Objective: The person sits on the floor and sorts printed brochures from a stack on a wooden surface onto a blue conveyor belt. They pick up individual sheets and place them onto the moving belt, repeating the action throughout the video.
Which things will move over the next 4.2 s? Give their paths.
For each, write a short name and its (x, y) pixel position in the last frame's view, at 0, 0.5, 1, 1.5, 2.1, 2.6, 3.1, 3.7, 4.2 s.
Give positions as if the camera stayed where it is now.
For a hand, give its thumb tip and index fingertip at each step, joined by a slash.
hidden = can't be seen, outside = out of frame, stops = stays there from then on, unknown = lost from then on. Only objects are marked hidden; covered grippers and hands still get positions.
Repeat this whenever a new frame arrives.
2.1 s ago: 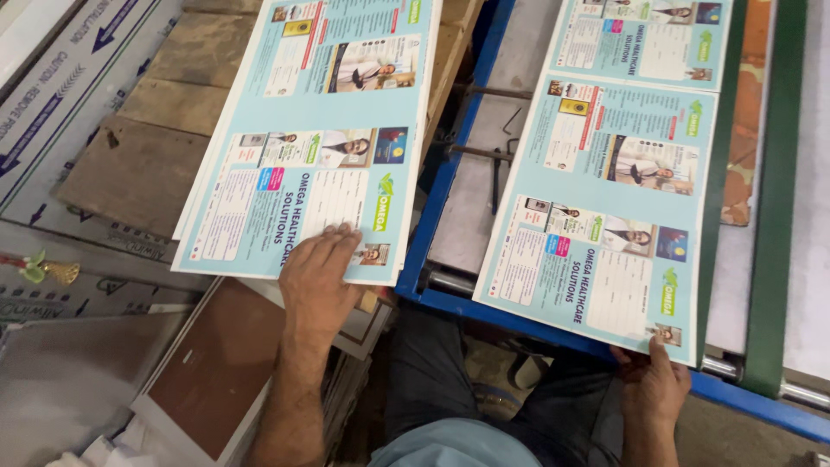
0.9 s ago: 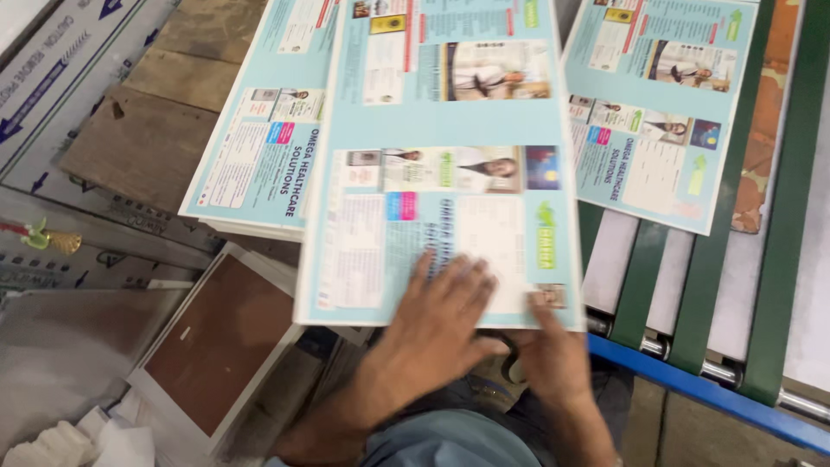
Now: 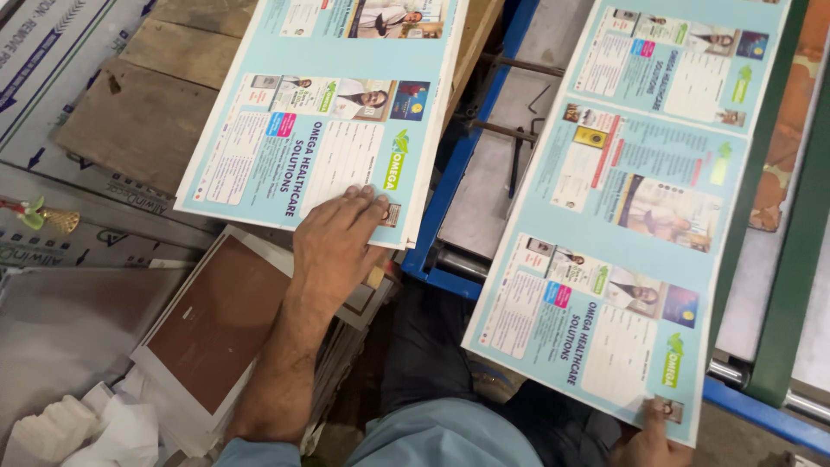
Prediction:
light blue printed brochure sheet: (612, 253) (631, 207) (662, 28) stops
light blue printed brochure sheet: (340, 71) (334, 71) (324, 90) (392, 139) (626, 214) (617, 244) (632, 231) outside outside
light blue printed brochure sheet: hidden hidden hidden (236, 130) (327, 90) (331, 84) (334, 82) (331, 81) (374, 102)
left hand: (387, 237)/(383, 200) (382, 248)/(380, 203) (370, 258)/(378, 220) (496, 319)/(503, 278) (373, 243)/(382, 215) (379, 246)/(379, 200) (382, 244)/(379, 205) (378, 248)/(377, 206) (425, 275)/(441, 241)
right hand: (656, 395)/(669, 382) (661, 334)/(673, 320) (649, 350)/(635, 338) (535, 318)/(521, 288) (701, 332)/(732, 323) (668, 376)/(695, 362) (663, 352)/(684, 339) (663, 320)/(657, 311) (541, 317)/(526, 290)

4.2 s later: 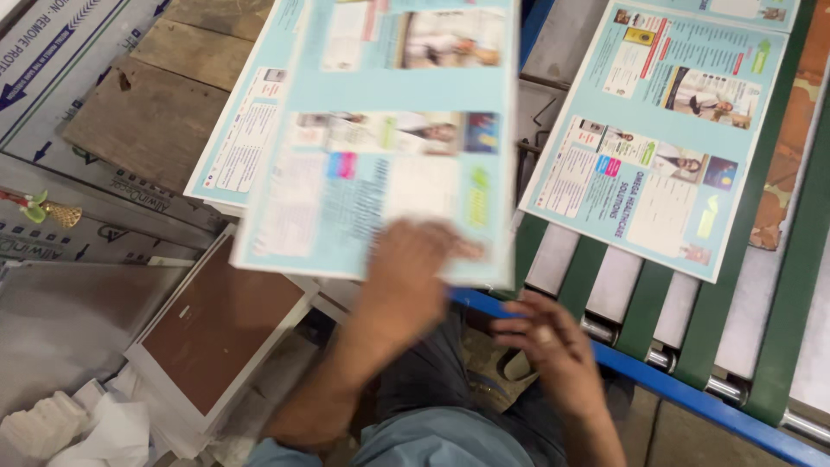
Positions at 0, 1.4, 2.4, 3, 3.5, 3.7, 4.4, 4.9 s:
light blue printed brochure sheet: (396, 106) (624, 254) outside stops
light blue printed brochure sheet: (244, 117) (350, 75) (357, 74) (495, 117) (679, 217) (654, 240) (646, 211) outside
light blue printed brochure sheet: hidden hidden hidden (302, 77) (349, 73) (348, 69) (355, 70) (346, 66)
left hand: (435, 277)/(452, 244) (378, 239)/(379, 202) (366, 241)/(375, 205) (516, 332)/(515, 267) (389, 239)/(393, 193) (388, 243)/(394, 197) (384, 244)/(389, 203) (375, 252)/(381, 205)
right hand: (546, 326)/(532, 299) (652, 399)/(665, 386) outside (583, 290)/(585, 276) (710, 348)/(736, 341) (668, 385)/(694, 372) (659, 348)/(676, 337) (659, 343)/(648, 333)

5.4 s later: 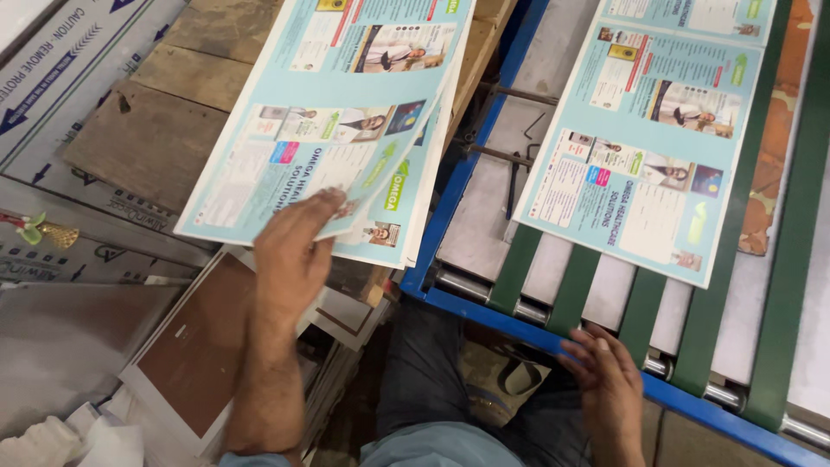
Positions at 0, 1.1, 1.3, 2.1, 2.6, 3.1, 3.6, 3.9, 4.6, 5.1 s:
light blue printed brochure sheet: (340, 93) (621, 256) (605, 262) (676, 31) stops
light blue printed brochure sheet: (386, 214) (334, 99) (336, 98) (344, 96) (375, 104) (529, 173) (632, 235) (612, 268) (629, 206) (656, 24)
light blue printed brochure sheet: hidden hidden hidden hidden (229, 149) (229, 149) (335, 83) (338, 84) (340, 87) (332, 86)
left hand: (332, 236)/(345, 204) (376, 261)/(378, 219) (373, 257)/(375, 214) (366, 254)/(375, 220) (416, 270)/(429, 244) (415, 283)/(397, 227) (380, 246)/(379, 214) (383, 252)/(380, 217) (378, 260)/(376, 221) (342, 234)/(347, 201)
right hand: (600, 342)/(587, 326) (664, 393)/(689, 378) (647, 406)/(668, 389) (653, 340)/(642, 331) (548, 330)/(531, 305) (629, 313)/(637, 308) (681, 374)/(706, 359) (641, 411)/(659, 396) (662, 337)/(667, 321) (615, 347)/(604, 334)

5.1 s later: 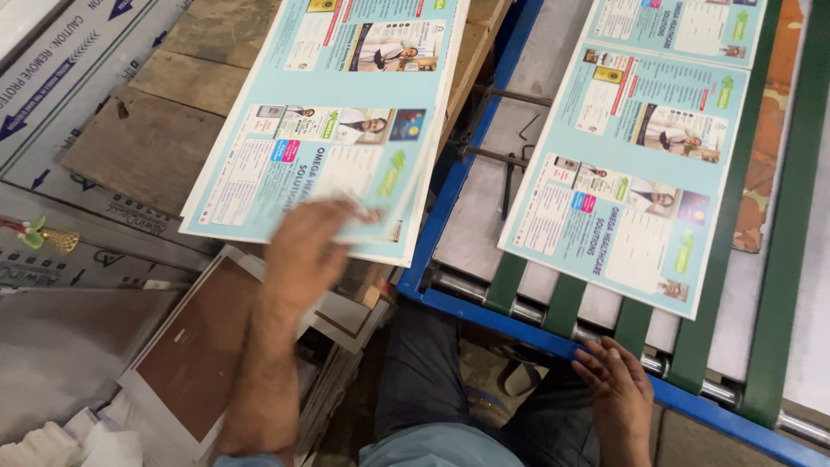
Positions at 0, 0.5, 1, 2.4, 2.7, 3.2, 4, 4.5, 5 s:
light blue printed brochure sheet: (337, 93) (462, 143) (648, 223) (664, 35) stops
light blue printed brochure sheet: hidden (279, 115) (337, 93) (334, 97) (343, 97) (414, 124) (631, 250) (615, 244) (633, 194)
light blue printed brochure sheet: hidden hidden hidden hidden hidden (255, 132) (343, 98) (338, 102) (339, 103)
left hand: (345, 238)/(351, 206) (507, 355)/(506, 299) (377, 246)/(378, 217) (380, 268)/(378, 228) (369, 263)/(373, 225) (470, 314)/(474, 267) (381, 258)/(389, 216) (380, 256)/(386, 222) (380, 259)/(384, 223)
right hand: (616, 352)/(605, 339) (538, 313)/(534, 293) (688, 352)/(722, 343) (649, 327)/(639, 318) (639, 317)/(625, 311) (525, 315)/(512, 286) (668, 388)/(696, 377) (650, 383)/(676, 374) (662, 314)/(673, 302)

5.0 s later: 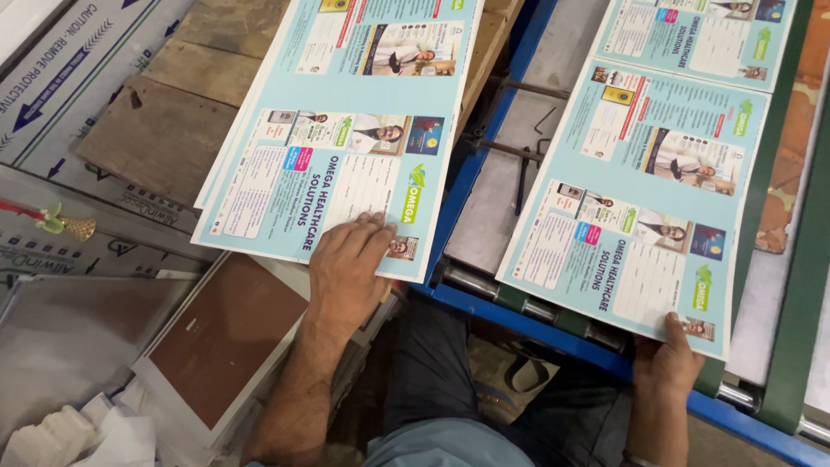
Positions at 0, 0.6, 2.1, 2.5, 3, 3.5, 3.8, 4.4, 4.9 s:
light blue printed brochure sheet: (646, 197) (684, 41) (684, 41) (684, 41) (684, 41) (684, 41) hidden hidden hidden
light blue printed brochure sheet: (348, 104) (353, 109) (621, 250) (634, 210) (680, 36) stops
light blue printed brochure sheet: hidden hidden (349, 81) (342, 85) (340, 85) (460, 130) (612, 191) (628, 261) (623, 243)
light blue printed brochure sheet: hidden hidden hidden hidden hidden (278, 110) (278, 110) (343, 83) (347, 86)
left hand: (387, 259)/(392, 224) (386, 262)/(410, 232) (384, 244)/(385, 210) (382, 243)/(382, 215) (349, 223)/(360, 194) (508, 340)/(507, 280) (405, 260)/(396, 210) (386, 251)/(395, 213) (384, 253)/(395, 216)
right hand: (672, 318)/(683, 305) (585, 326)/(567, 304) (658, 400)/(672, 387) (680, 341)/(697, 329) (650, 346)/(637, 335) (556, 305)/(553, 282) (670, 327)/(688, 321) (658, 402)/(682, 386) (657, 382)/(678, 370)

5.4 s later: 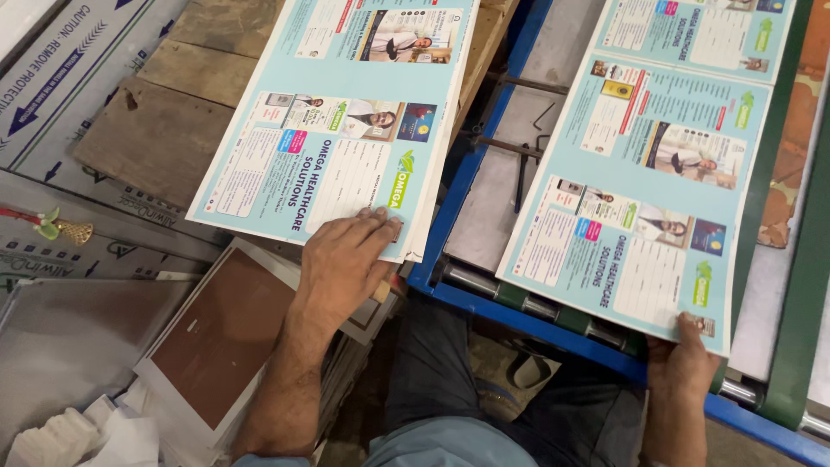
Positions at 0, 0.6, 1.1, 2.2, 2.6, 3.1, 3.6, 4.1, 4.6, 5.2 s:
light blue printed brochure sheet: (645, 195) (687, 40) (687, 40) (687, 40) (687, 40) (687, 40) hidden hidden hidden hidden
light blue printed brochure sheet: (344, 88) (350, 92) (548, 161) (631, 240) (645, 203) (682, 52) stops
light blue printed brochure sheet: hidden hidden (337, 90) (349, 87) (348, 85) (344, 92) (466, 126) (666, 212) (620, 267) (638, 212)
light blue printed brochure sheet: hidden hidden hidden hidden hidden hidden (277, 113) (342, 84) stops
left hand: (386, 263)/(395, 222) (353, 230)/(364, 192) (454, 299)/(446, 241) (383, 254)/(391, 220) (384, 262)/(390, 222) (351, 226)/(364, 197) (503, 341)/(504, 278) (385, 248)/(389, 209) (386, 252)/(393, 215) (386, 259)/(392, 220)
right hand: (685, 316)/(692, 306) (618, 327)/(605, 310) (634, 307)/(642, 296) (658, 382)/(682, 366) (669, 333)/(672, 322) (627, 336)/(613, 323) (569, 299)/(571, 286) (708, 350)/(731, 336) (654, 409)/(669, 395) (682, 337)/(699, 321)

